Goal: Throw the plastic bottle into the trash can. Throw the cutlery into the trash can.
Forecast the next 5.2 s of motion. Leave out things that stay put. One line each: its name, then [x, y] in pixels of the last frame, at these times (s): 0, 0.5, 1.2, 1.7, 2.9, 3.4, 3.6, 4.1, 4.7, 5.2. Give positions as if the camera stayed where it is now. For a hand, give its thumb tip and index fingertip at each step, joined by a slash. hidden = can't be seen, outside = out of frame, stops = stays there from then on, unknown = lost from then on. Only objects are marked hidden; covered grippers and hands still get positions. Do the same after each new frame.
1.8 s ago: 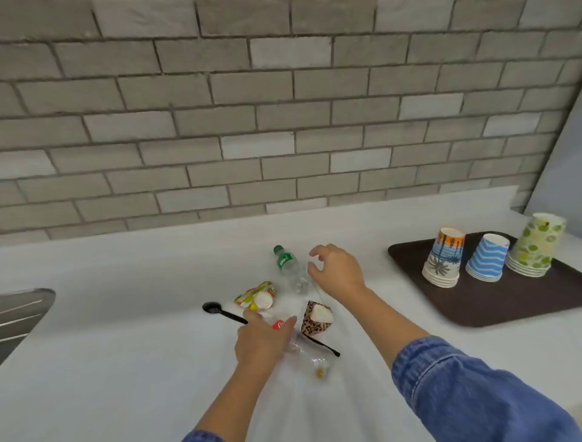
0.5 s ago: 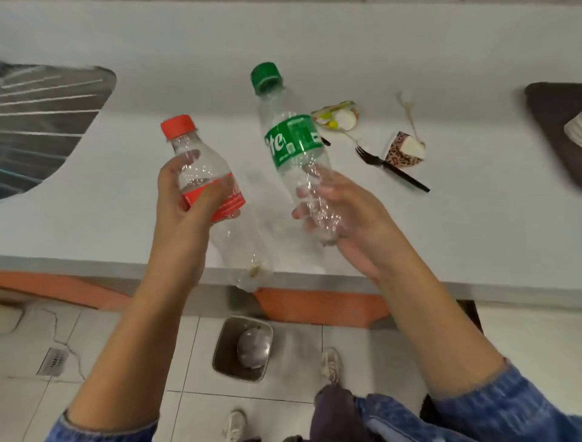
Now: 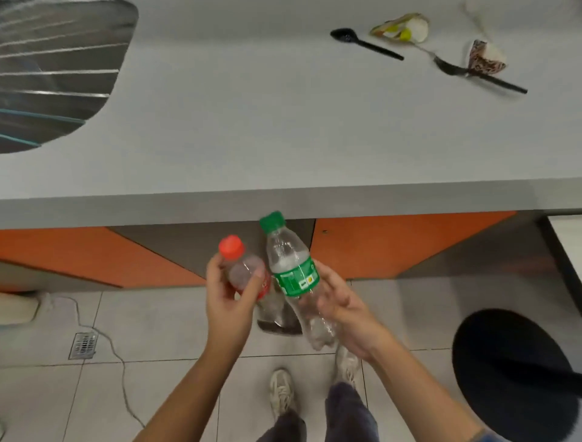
clear plastic bottle with red cap: [250, 278] [271, 305] [281, 301] stops
clear plastic bottle with green cap and label: [298, 281] [289, 294] [294, 315] stops
black plastic spoon: [366, 44] [366, 44] [366, 44] [366, 44] [351, 46] [366, 14] [433, 38] [440, 52] [456, 4] [371, 53]
black plastic fork: [479, 75] [479, 75] [479, 75] [479, 75] [504, 22] [480, 19] [490, 6] outside outside [479, 24]
white plastic spoon: [426, 51] [426, 51] [426, 51] [426, 51] [426, 51] [426, 51] [426, 51] [439, 67] outside [387, 54]
white plastic spoon: [475, 18] [475, 18] [475, 18] [475, 18] [475, 18] outside outside outside outside [472, 21]
left hand: [265, 269]/[238, 244] [276, 300]/[269, 293] [284, 297]/[279, 286] [356, 175]/[366, 163] [352, 43]/[344, 51] [358, 33]/[352, 25] [424, 30]/[428, 28] [441, 52]/[429, 51] [455, 1]/[451, 6] [392, 40]/[399, 68]
right hand: [309, 302]/[302, 264] [285, 306]/[291, 288] [294, 299]/[302, 278] [372, 189]/[373, 176] [548, 14]/[529, 21] [481, 24]/[488, 35] [505, 2]/[499, 21] outside outside [482, 21]/[451, 50]

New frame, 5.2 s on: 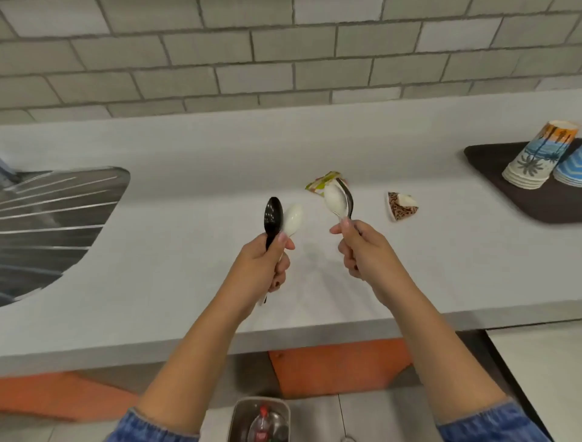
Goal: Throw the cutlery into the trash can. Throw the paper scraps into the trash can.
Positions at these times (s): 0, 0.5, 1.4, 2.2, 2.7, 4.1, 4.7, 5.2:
black plastic spoon: [270, 239] outside hidden hidden hidden hidden hidden hidden
black plastic fork: [349, 211] [237, 438] hidden hidden hidden hidden hidden hidden
white plastic spoon: [283, 237] [209, 438] hidden hidden hidden hidden hidden hidden
white plastic spoon: [341, 213] [239, 403] hidden hidden hidden hidden hidden hidden
crushed green and yellow paper cup: [322, 183] [322, 183] [322, 183] [322, 183] [322, 183] [333, 187] [213, 355] [209, 435]
crushed leopard-print paper cup: [402, 206] [402, 206] [402, 206] [402, 206] hidden [396, 202] [248, 334] [247, 427]
left hand: [283, 231]/[292, 247] [202, 437]/outside [253, 435]/[249, 438] [238, 367]/[247, 362] [307, 214]/[314, 218] [332, 180]/[335, 170] [214, 343]/[214, 326] [206, 417]/[210, 407]
right hand: [344, 216]/[330, 231] [247, 428]/[237, 435] outside [255, 363]/[248, 368] [352, 206]/[348, 208] [385, 205]/[397, 190] [253, 319]/[255, 320] [253, 414]/[252, 410]

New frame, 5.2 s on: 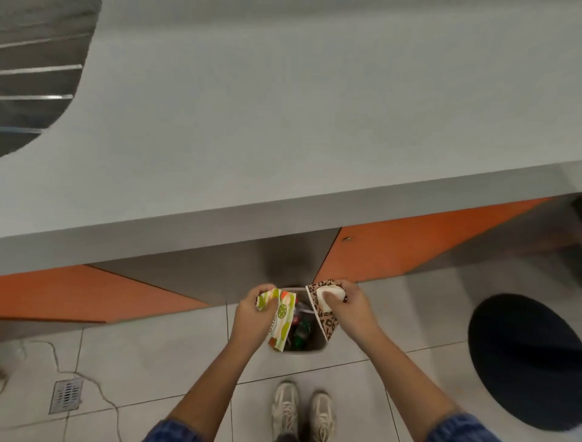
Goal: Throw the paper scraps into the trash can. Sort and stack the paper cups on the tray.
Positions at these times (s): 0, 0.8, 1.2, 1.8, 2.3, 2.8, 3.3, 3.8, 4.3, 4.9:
crushed leopard-print paper cup: [326, 305] [304, 316] [320, 316] hidden hidden hidden hidden hidden hidden hidden
left hand: [275, 300]/[278, 290] [290, 314]/[287, 309] [312, 290]/[317, 279] outside outside outside outside outside outside outside
right hand: [326, 294]/[324, 290] [300, 319]/[308, 300] [334, 293]/[332, 277] outside outside outside outside outside outside outside

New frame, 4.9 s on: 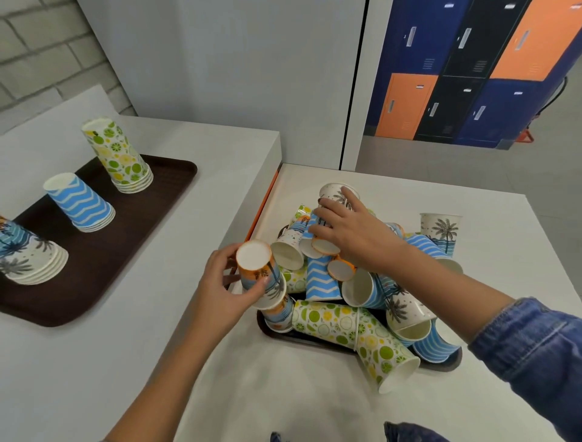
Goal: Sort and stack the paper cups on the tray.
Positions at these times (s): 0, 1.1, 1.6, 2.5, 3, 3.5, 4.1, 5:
palm-tree print paper cup: [259, 272] [274, 294] [280, 304] hidden hidden hidden hidden hidden
palm-tree print paper cup: [331, 217] [305, 244] [299, 258] [273, 289] [280, 299] [297, 302] stops
palm-tree print paper cup: [376, 242] [376, 242] [376, 242] [376, 242] [376, 242] [376, 242] [384, 244] [291, 213]
left hand: [268, 281]/[250, 247] [280, 301]/[271, 266] [289, 310]/[276, 278] [289, 213]/[283, 210] [298, 209]/[290, 203] [401, 202]/[377, 194] [406, 250]/[380, 231] [298, 200]/[292, 212]
right hand: [345, 243]/[319, 228] [295, 248]/[304, 212] [290, 260]/[299, 226] [259, 293]/[272, 263] [270, 304]/[286, 261] [424, 233]/[421, 224] [457, 238]/[462, 227] [462, 213]/[495, 224]

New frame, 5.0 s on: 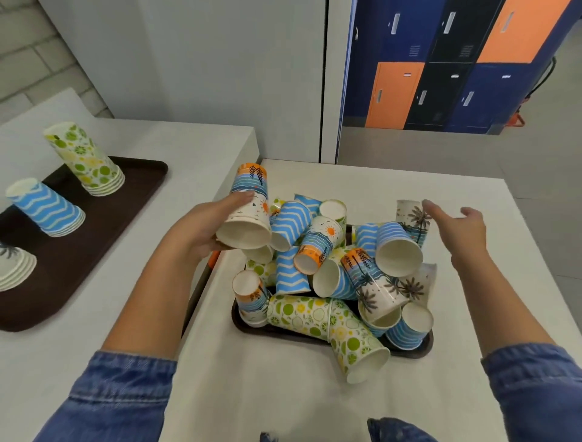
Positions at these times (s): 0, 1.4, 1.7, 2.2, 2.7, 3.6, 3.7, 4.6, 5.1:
palm-tree print paper cup: [247, 208] [262, 219] [262, 220] [232, 209] [234, 270] [252, 307] [253, 313] hidden hidden
palm-tree print paper cup: [414, 220] [425, 210] [421, 205] [406, 182] [327, 235] [238, 280] [239, 288] [244, 296] [245, 291]
left hand: [253, 195]/[251, 206] [269, 209]/[266, 220] [269, 209]/[266, 220] [237, 211]/[237, 211] [256, 285]/[227, 262] [259, 319]/[239, 288] [237, 322]/[225, 290] [201, 258]/[207, 242] [259, 209]/[251, 216]
right hand: [424, 200]/[460, 209] [410, 212]/[439, 193] [405, 214]/[433, 190] [389, 192]/[417, 161] [318, 219]/[315, 218] [233, 283]/[219, 240] [236, 283]/[219, 251] [237, 300]/[230, 268] [301, 245]/[286, 222]

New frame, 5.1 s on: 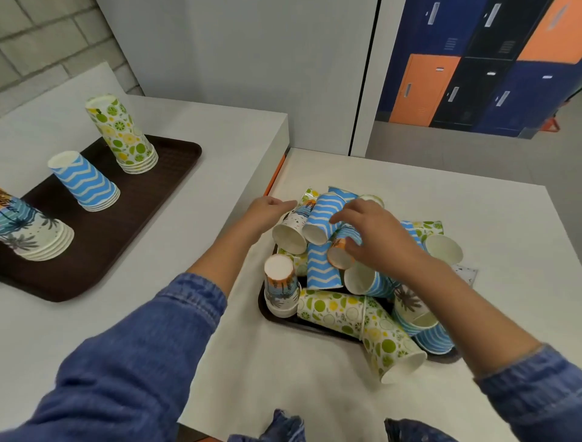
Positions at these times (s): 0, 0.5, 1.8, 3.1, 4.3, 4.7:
palm-tree print paper cup: [293, 230] [294, 230] [269, 190] [275, 294] hidden hidden
palm-tree print paper cup: [346, 246] [346, 248] [347, 214] [282, 253] [280, 278] [280, 278]
left hand: [298, 199]/[285, 206] [313, 211]/[285, 218] [279, 198]/[264, 183] [291, 295]/[272, 270] [420, 251]/[378, 234] [421, 256]/[378, 234]
right hand: [343, 239]/[328, 215] [357, 250]/[330, 233] [339, 218]/[348, 186] [278, 251]/[292, 221] [441, 261]/[445, 241] [435, 288]/[442, 258]

